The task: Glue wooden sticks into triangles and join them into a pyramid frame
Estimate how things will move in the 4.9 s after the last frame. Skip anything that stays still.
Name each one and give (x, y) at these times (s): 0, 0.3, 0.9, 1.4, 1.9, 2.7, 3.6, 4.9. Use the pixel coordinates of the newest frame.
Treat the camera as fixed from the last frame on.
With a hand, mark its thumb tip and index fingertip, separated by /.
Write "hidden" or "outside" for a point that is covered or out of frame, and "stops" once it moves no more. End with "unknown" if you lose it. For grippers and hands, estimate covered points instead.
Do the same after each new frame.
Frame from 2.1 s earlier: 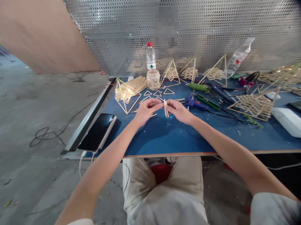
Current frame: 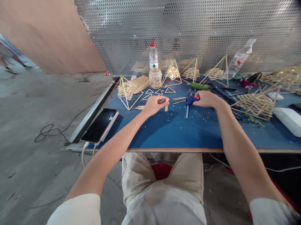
blue hot glue gun: (191, 100) (189, 88) (190, 87) (191, 91) (190, 92) (191, 92) (191, 92) hidden
right hand: (193, 103)/(194, 99) (190, 94)/(190, 89) (185, 93)/(184, 95) (186, 93)/(186, 100) (186, 94)/(187, 101) (186, 94)/(192, 102) (185, 94)/(191, 101) unknown

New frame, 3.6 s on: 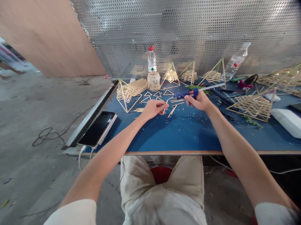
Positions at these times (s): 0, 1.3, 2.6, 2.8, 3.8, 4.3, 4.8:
blue hot glue gun: (189, 94) hidden (185, 96) (185, 96) (186, 95) (192, 88) (189, 100)
short wooden stick: (166, 107) (165, 103) (160, 97) stops
left hand: (169, 105)/(168, 107) (167, 101)/(168, 102) (158, 92)/(158, 93) (158, 93)/(159, 93) (159, 93)/(160, 94) (161, 93)/(161, 94) (161, 92)/(162, 94)

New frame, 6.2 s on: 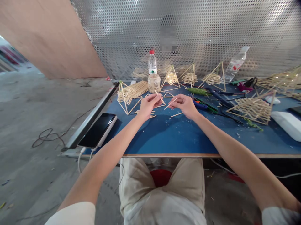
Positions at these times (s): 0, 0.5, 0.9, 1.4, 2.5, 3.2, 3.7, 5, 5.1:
short wooden stick: (160, 97) (160, 98) (160, 97) (160, 97) (163, 100) (163, 100) (163, 100) (163, 106) (164, 107)
short wooden stick: (171, 104) (172, 102) (176, 102) (176, 104) (174, 102) (174, 101) (174, 102) (169, 113) (169, 114)
left hand: (161, 95)/(162, 96) (162, 96)/(162, 96) (161, 95)/(161, 96) (162, 95)/(162, 96) (164, 97)/(164, 97) (164, 98)/(164, 98) (165, 98)/(165, 98) (166, 106)/(165, 107) (165, 107)/(165, 108)
right hand: (170, 103)/(173, 101) (171, 100)/(173, 99) (171, 103)/(171, 101) (170, 107)/(171, 106) (171, 103)/(172, 103) (171, 103)/(173, 102) (171, 103)/(173, 102) (174, 116)/(177, 116) (176, 115)/(178, 116)

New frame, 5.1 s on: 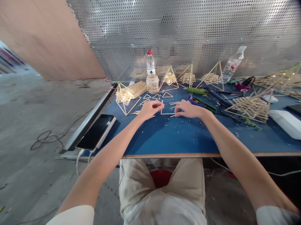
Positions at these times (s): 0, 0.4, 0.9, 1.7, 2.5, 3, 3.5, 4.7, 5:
short wooden stick: (175, 116) (173, 98) (174, 104) (174, 105) (172, 109) stops
left hand: (164, 107)/(164, 108) (165, 108)/(165, 109) (166, 108)/(165, 110) (167, 109)/(167, 110) (166, 109)/(168, 109) (166, 110)/(167, 110) (163, 107)/(164, 107) (162, 115)/(164, 115) (163, 114)/(163, 115)
right hand: (174, 115)/(177, 116) (176, 102)/(176, 101) (171, 104)/(168, 106) (172, 104)/(168, 106) (172, 108)/(169, 109) (172, 109)/(170, 110) (172, 108)/(170, 107) (174, 115)/(171, 111) (174, 115)/(170, 111)

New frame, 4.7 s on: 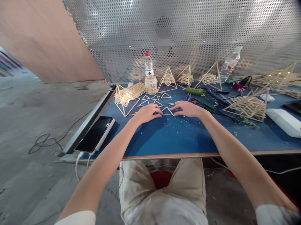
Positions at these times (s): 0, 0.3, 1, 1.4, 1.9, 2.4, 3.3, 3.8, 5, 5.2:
blue hot glue gun: (194, 101) (194, 101) (194, 101) (188, 102) (188, 102) (187, 107) (185, 119) (186, 119) (195, 109) (200, 102)
left hand: (161, 116)/(163, 115) (162, 115)/(163, 116) (162, 114)/(163, 115) (168, 119)/(168, 107) (171, 123)/(172, 111) (171, 124)/(172, 113) (171, 124)/(172, 116) (171, 123)/(174, 113) (171, 123)/(174, 115) (170, 119)/(170, 113)
right hand: (173, 116)/(170, 111) (173, 115)/(169, 111) (172, 115)/(169, 112) (191, 105)/(190, 101) (193, 105)/(193, 98) unknown

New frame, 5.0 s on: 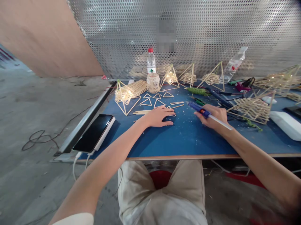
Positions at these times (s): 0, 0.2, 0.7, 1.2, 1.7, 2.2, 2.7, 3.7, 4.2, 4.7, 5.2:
blue hot glue gun: (199, 110) (204, 103) (205, 107) stops
short wooden stick: hidden hidden hidden (167, 110) (167, 109) (165, 110) (165, 110) (167, 107) (167, 107) (170, 105) (166, 92)
short wooden stick: (172, 116) (172, 116) (171, 115) (171, 115) (171, 115) (168, 115) (168, 115) (170, 112) (170, 112) (171, 112) (167, 96)
short wooden stick: (174, 112) (174, 112) (172, 111) (172, 111) (172, 111) (172, 111) (172, 111) (173, 111) (173, 111) (175, 109) (173, 94)
left hand: (174, 124)/(177, 115) (173, 119)/(173, 113) (169, 115)/(168, 115) (169, 115)/(168, 115) (170, 114)/(169, 116) (159, 111)/(158, 112) (161, 114)/(159, 115) (165, 109)/(162, 110) (165, 109)/(165, 108) (167, 109)/(167, 108) (159, 94)/(159, 94)
right hand: (194, 113)/(201, 114) (204, 108)/(206, 104) (179, 111)/(180, 113) (175, 112)/(177, 115) (175, 112)/(176, 115) (177, 110)/(177, 112) (178, 113)/(176, 116) (178, 114)/(175, 116) (177, 114)/(175, 116) (178, 113)/(176, 115) (181, 102)/(179, 104)

